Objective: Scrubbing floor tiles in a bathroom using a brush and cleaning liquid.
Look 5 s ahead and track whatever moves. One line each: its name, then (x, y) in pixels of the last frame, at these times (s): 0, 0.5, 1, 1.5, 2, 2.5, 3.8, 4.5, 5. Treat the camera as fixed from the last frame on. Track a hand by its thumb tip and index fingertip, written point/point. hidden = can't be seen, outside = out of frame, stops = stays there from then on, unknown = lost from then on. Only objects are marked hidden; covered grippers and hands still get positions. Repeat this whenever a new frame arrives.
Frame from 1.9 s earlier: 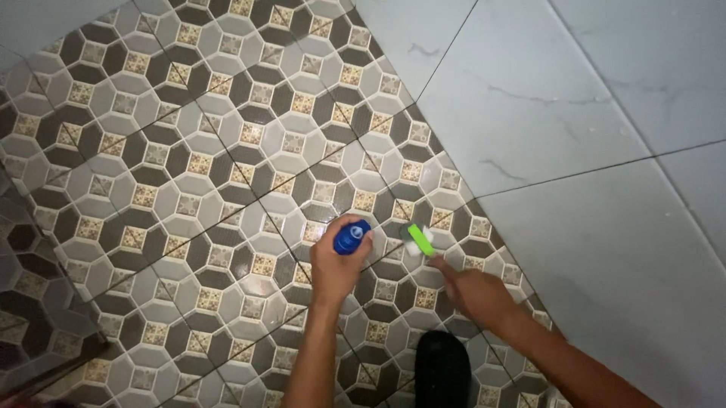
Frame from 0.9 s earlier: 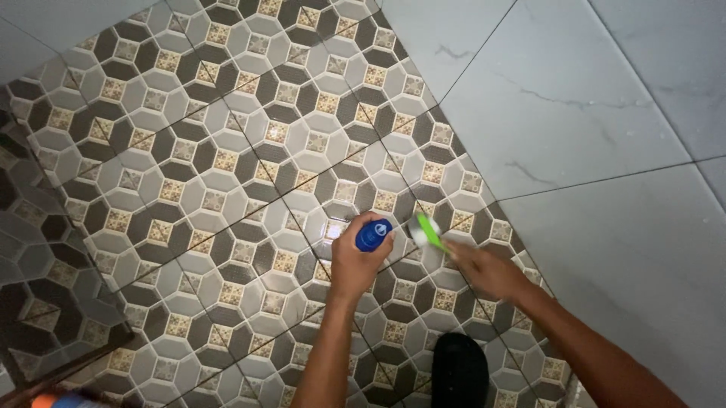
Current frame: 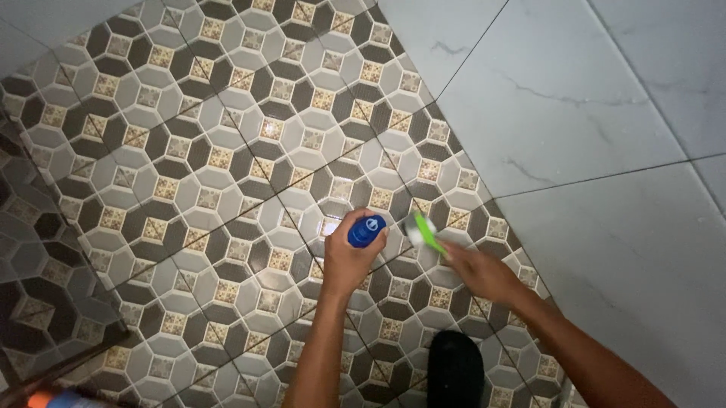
green scrub brush with white bristles: (433, 241) (392, 168) (420, 235) (400, 174) (421, 180) (440, 214) (444, 194) (493, 236) (420, 117)
dark blue bottle with white logo: (365, 231) (368, 235) (367, 231) (366, 231) (366, 233) (372, 241) (374, 240) (376, 241) (380, 248)
left hand: (387, 235)/(374, 218) (390, 240)/(377, 223) (392, 236)/(378, 218) (389, 235)/(375, 218) (389, 238)/(375, 221) (394, 245)/(380, 225) (395, 245)/(378, 223) (396, 248)/(382, 222) (398, 255)/(387, 227)
right hand: (452, 256)/(440, 235) (412, 187)/(398, 174) (459, 261)/(454, 257) (434, 199)/(422, 179) (447, 209)/(435, 187) (469, 254)/(458, 228) (467, 231)/(451, 206) (519, 277)/(505, 242) (431, 143)/(426, 130)

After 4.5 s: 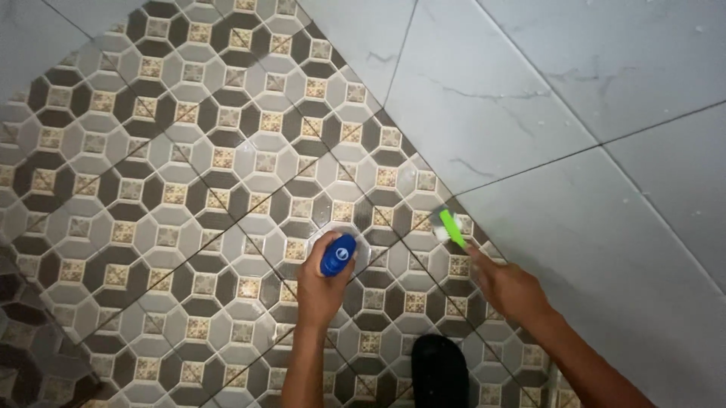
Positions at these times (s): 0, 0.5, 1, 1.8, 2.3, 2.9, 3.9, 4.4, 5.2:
green scrub brush with white bristles: (457, 237) (375, 125) (431, 193) (476, 220) (376, 131) (411, 235) (410, 237) (380, 185) (439, 245)
dark blue bottle with white logo: (337, 255) (342, 262) (340, 258) (351, 256) (347, 267) (355, 269) (355, 278) (353, 288) (337, 236)
left hand: (357, 260)/(341, 235) (361, 267)/(347, 240) (356, 266)/(345, 239) (364, 266)/(354, 238) (361, 275)/(356, 251) (370, 275)/(360, 248) (370, 287)/(361, 260) (368, 298)/(360, 270) (339, 259)/(322, 247)
right hand: (486, 275)/(469, 241) (388, 149)/(383, 137) (445, 218)/(438, 203) (495, 253)/(490, 228) (389, 149)/(389, 136) (434, 261)/(430, 257) (438, 252)/(428, 236) (405, 194)/(404, 199) (470, 265)/(457, 248)

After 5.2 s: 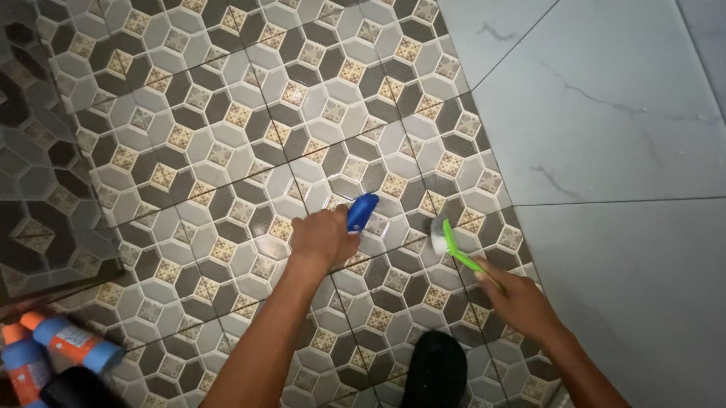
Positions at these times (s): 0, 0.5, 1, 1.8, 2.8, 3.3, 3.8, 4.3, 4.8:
green scrub brush with white bristles: (457, 254) (443, 184) (324, 249) (291, 163) (328, 304) (300, 264) (273, 178) (284, 215) (344, 290)
dark blue bottle with white logo: (360, 214) (357, 205) (265, 259) (218, 275) (216, 266) (214, 269) (213, 273) (209, 275) (215, 268)
left hand: (355, 237)/(342, 221) (353, 229)/(337, 210) (282, 272)/(274, 241) (243, 273)/(233, 262) (242, 268)/(229, 253) (238, 267)/(227, 258) (237, 273)/(225, 262) (234, 274)/(224, 263) (240, 268)/(227, 257)
right hand: (484, 282)/(475, 262) (472, 216)/(462, 193) (353, 286)/(361, 284) (304, 196)/(301, 182) (338, 335)/(336, 311) (302, 278)/(309, 273) (278, 197)/(281, 188) (290, 237)/(297, 220) (353, 345)/(353, 305)

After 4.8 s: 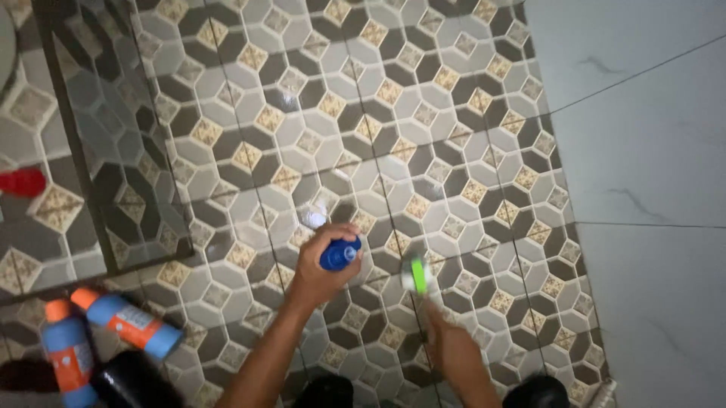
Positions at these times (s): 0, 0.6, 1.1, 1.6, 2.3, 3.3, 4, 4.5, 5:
green scrub brush with white bristles: (421, 287) (424, 257) (371, 167) (398, 172) (369, 210) (528, 202) (429, 269) (419, 229) (408, 299)
dark blue bottle with white logo: (339, 253) (344, 254) (350, 258) (358, 250) (360, 244) (365, 255) stops
left hand: (361, 255)/(351, 243) (361, 259)/(353, 245) (364, 265)/(357, 249) (367, 258)/(359, 242) (368, 252)/(358, 235) (370, 293)/(336, 212) (466, 389)/(434, 349) (437, 274)/(416, 239) (424, 350)/(405, 308)
right hand: (432, 341)/(429, 302) (435, 289)/(432, 288) (386, 186)/(387, 197) (411, 209)/(411, 202) (393, 241)/(388, 227) (527, 233)/(533, 240) (435, 299)/(418, 268) (451, 251)/(433, 234) (482, 272)/(484, 273)

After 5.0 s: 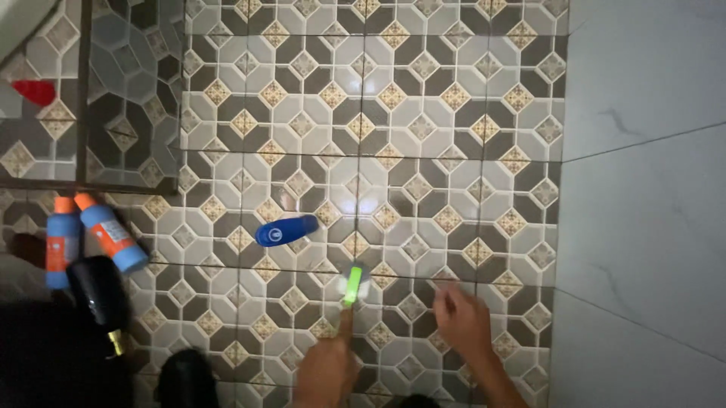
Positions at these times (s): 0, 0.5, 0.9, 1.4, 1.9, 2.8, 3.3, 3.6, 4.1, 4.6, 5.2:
green scrub brush with white bristles: (351, 295) (360, 259) (384, 156) (394, 210) (366, 267) (375, 146) (361, 213) (367, 224) (387, 155) (405, 180) (390, 202)
left hand: (345, 347)/(345, 302) (357, 305)/(357, 268) (384, 203)/(380, 181) (391, 255)/(388, 222) (358, 311)/(359, 268) (369, 194)/(370, 176) (361, 253)/(360, 222) (363, 267)/(359, 231) (386, 204)/(386, 171) (398, 230)/(399, 200) (387, 235)/(391, 221)
right hand: (438, 296)/(441, 298) (439, 324)/(440, 312) (439, 326)/(441, 313) (436, 324)/(435, 310) (439, 322)/(441, 311) stops

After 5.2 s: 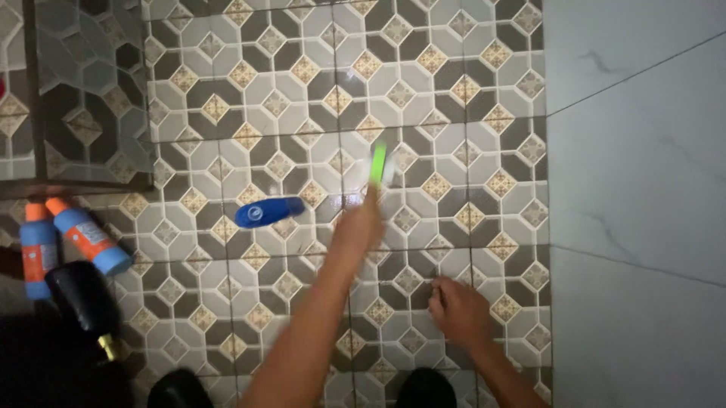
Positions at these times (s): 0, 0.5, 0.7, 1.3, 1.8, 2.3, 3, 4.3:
green scrub brush with white bristles: (375, 176) (361, 270) (355, 123) (344, 157) (345, 255) (354, 267) (370, 283) (413, 260)
left hand: (375, 208)/(378, 196) (359, 304)/(359, 274) (361, 180)/(356, 155) (342, 180)/(353, 196) (348, 282)/(343, 254) (354, 299)/(344, 263) (363, 320)/(363, 280) (399, 301)/(405, 256)
right hand: (436, 297)/(438, 283) (433, 297)/(435, 284) (431, 297)/(433, 282) (430, 297)/(432, 281) (427, 295)/(428, 279) (429, 293)/(432, 281) (432, 293)/(433, 283) (464, 284)/(457, 281)

